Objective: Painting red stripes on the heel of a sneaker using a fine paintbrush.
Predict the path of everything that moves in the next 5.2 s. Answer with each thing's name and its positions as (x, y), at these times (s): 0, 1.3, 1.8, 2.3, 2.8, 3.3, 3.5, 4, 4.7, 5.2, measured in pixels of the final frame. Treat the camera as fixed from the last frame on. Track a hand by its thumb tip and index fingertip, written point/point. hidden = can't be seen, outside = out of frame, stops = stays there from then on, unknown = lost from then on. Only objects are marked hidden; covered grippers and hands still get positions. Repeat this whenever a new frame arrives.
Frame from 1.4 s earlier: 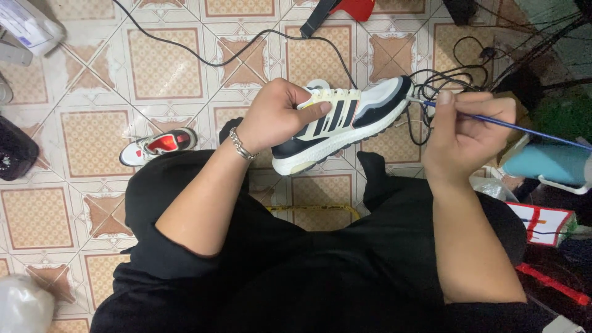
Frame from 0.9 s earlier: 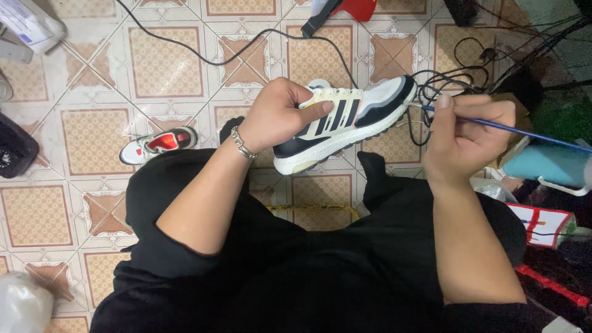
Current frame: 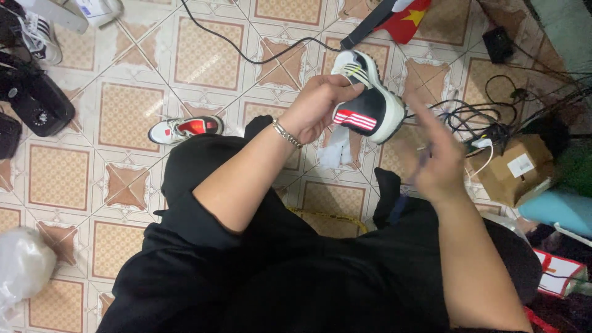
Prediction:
white and black striped sneaker: (363, 95) (387, 148) (383, 114) (357, 112) (361, 103) (360, 111) (359, 109) (372, 98) stops
fine blue paintbrush: (413, 180) hidden (526, 188) outside outside outside outside (588, 185) (476, 172) (470, 176)
left hand: (356, 87)/(358, 91) (391, 129)/(395, 129) (390, 110)/(372, 97) (355, 113)/(351, 106) (360, 96)/(348, 89) (361, 104)/(355, 99) (359, 97)/(357, 95) (372, 72)/(371, 71) (373, 71)/(376, 72) (376, 70)/(380, 67)
right hand: (393, 147)/(421, 101) (441, 93)/(429, 103) (556, 135)/(508, 98) outside outside outside outside (551, 145)/(580, 161) (421, 159)/(445, 164) (416, 161)/(441, 166)

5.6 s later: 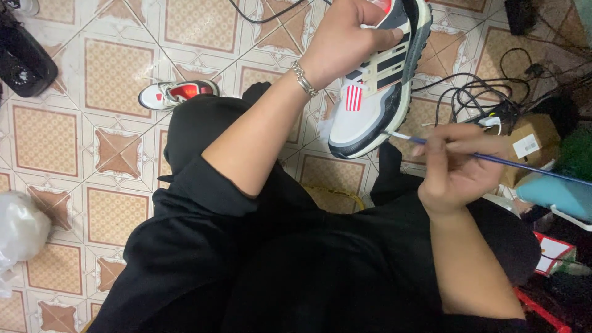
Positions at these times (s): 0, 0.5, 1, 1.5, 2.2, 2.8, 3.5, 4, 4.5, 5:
white and black striped sneaker: (382, 74) (381, 75) (382, 76) (381, 76) (382, 77) (381, 80) (381, 85) (381, 87) stops
fine blue paintbrush: (492, 158) (481, 169) (483, 169) (476, 169) (483, 165) (482, 162) (484, 160) (484, 159) (487, 155) (491, 162)
left hand: (392, 39)/(395, 36) (392, 39)/(396, 35) (392, 40)/(397, 32) (392, 42)/(396, 35) (391, 45)/(397, 36) (393, 47)/(397, 38) (396, 54)/(398, 48) (399, 58)/(402, 52) stops
right hand: (432, 138)/(462, 146) (420, 148)/(450, 155) (418, 148)/(448, 152) (412, 149)/(442, 154) (421, 143)/(451, 148) (422, 140)/(451, 147) (423, 138)/(451, 145) (423, 137)/(449, 144) (429, 132)/(456, 139) (429, 141)/(456, 149)

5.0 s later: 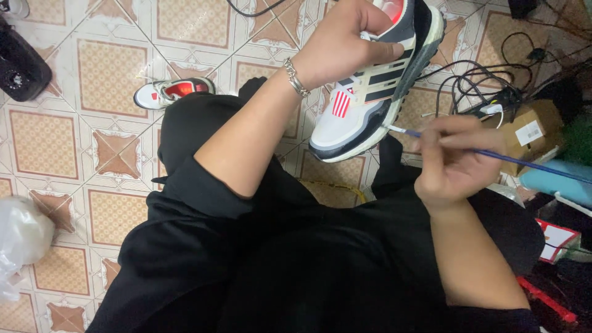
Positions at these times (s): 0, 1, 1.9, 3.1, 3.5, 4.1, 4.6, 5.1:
white and black striped sneaker: (377, 82) (378, 85) (379, 87) (376, 86) (376, 84) (351, 100) (355, 96) (353, 95)
fine blue paintbrush: (490, 154) (488, 148) (485, 163) (489, 162) (558, 158) outside outside outside
left hand: (393, 53)/(398, 47) (394, 57)/(399, 52) (395, 63)/(382, 68) (391, 63)/(385, 65) (386, 61)/(395, 53) (361, 38)/(344, 73) (364, 38)/(355, 71) (361, 42)/(348, 73)
right hand: (427, 134)/(455, 141) (428, 132)/(456, 138) (419, 139)/(450, 146) (421, 138)/(451, 147) (520, 125)/(549, 135) outside outside outside

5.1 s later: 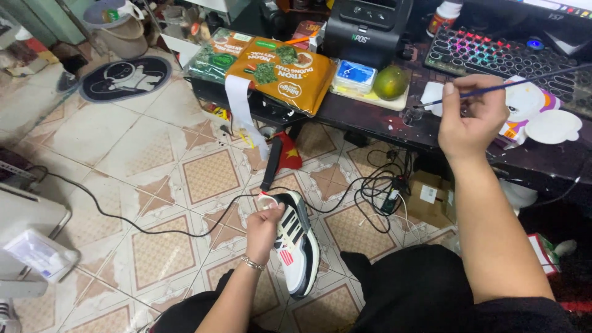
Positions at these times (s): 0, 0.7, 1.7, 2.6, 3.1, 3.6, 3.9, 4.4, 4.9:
white and black striped sneaker: (292, 239) (288, 220) stops
fine blue paintbrush: (495, 88) (378, 216) (370, 226) stops
left hand: (279, 207)/(281, 227) (280, 196)/(282, 205) (280, 194)/(285, 201) (280, 194)/(287, 201) (281, 195)/(288, 202) (283, 195)/(284, 213) stops
right hand: (451, 87)/(462, 83) (341, 215)/(355, 222) (320, 230)/(332, 235) (316, 235)/(328, 241) (315, 235)/(327, 241) (322, 243)/(333, 236) stops

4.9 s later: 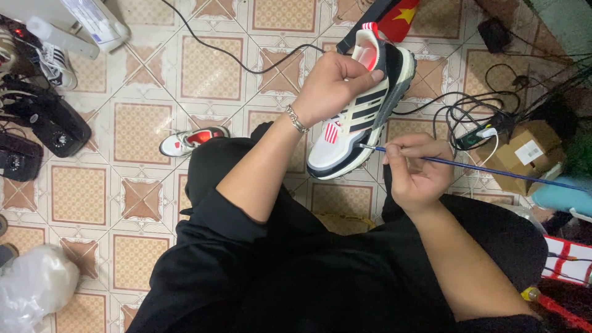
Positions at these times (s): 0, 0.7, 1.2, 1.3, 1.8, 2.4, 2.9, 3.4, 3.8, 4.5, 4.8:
right hand: (392, 149)/(413, 151) (397, 146)/(417, 148) (400, 141)/(419, 145) (401, 141)/(420, 144) (408, 138)/(427, 143) (406, 140)/(426, 143) (407, 141)/(427, 144) (405, 148)/(428, 152) (400, 149)/(422, 152) stops

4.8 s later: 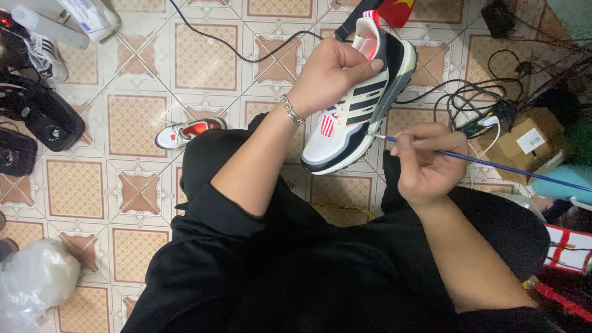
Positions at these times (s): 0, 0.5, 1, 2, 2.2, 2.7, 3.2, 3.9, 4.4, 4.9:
white and black striped sneaker: (359, 98) (359, 98) (359, 97) (357, 99) (357, 99) (358, 100) (359, 101) (369, 105) (391, 90) (327, 89)
fine blue paintbrush: (480, 161) (475, 164) (474, 162) (469, 159) (468, 159) (470, 160) (469, 159) (541, 162) (564, 158) (562, 150)
left hand: (376, 66)/(357, 92) (375, 64)/(355, 92) (374, 64)/(353, 92) (374, 66)/(351, 94) (374, 67)/(350, 95) (375, 68)/(350, 95) (375, 69)/(350, 96) (373, 79)/(365, 95) (376, 93)/(391, 60) (323, 60)/(326, 45)
right hand: (402, 139)/(424, 142) (397, 142)/(419, 145) (399, 139)/(420, 143) (390, 148)/(413, 148) (389, 147)/(411, 146) (389, 147)/(412, 147) (390, 145)/(412, 145) (491, 130)/(513, 141) (520, 120)/(544, 134) (533, 121)/(557, 135)

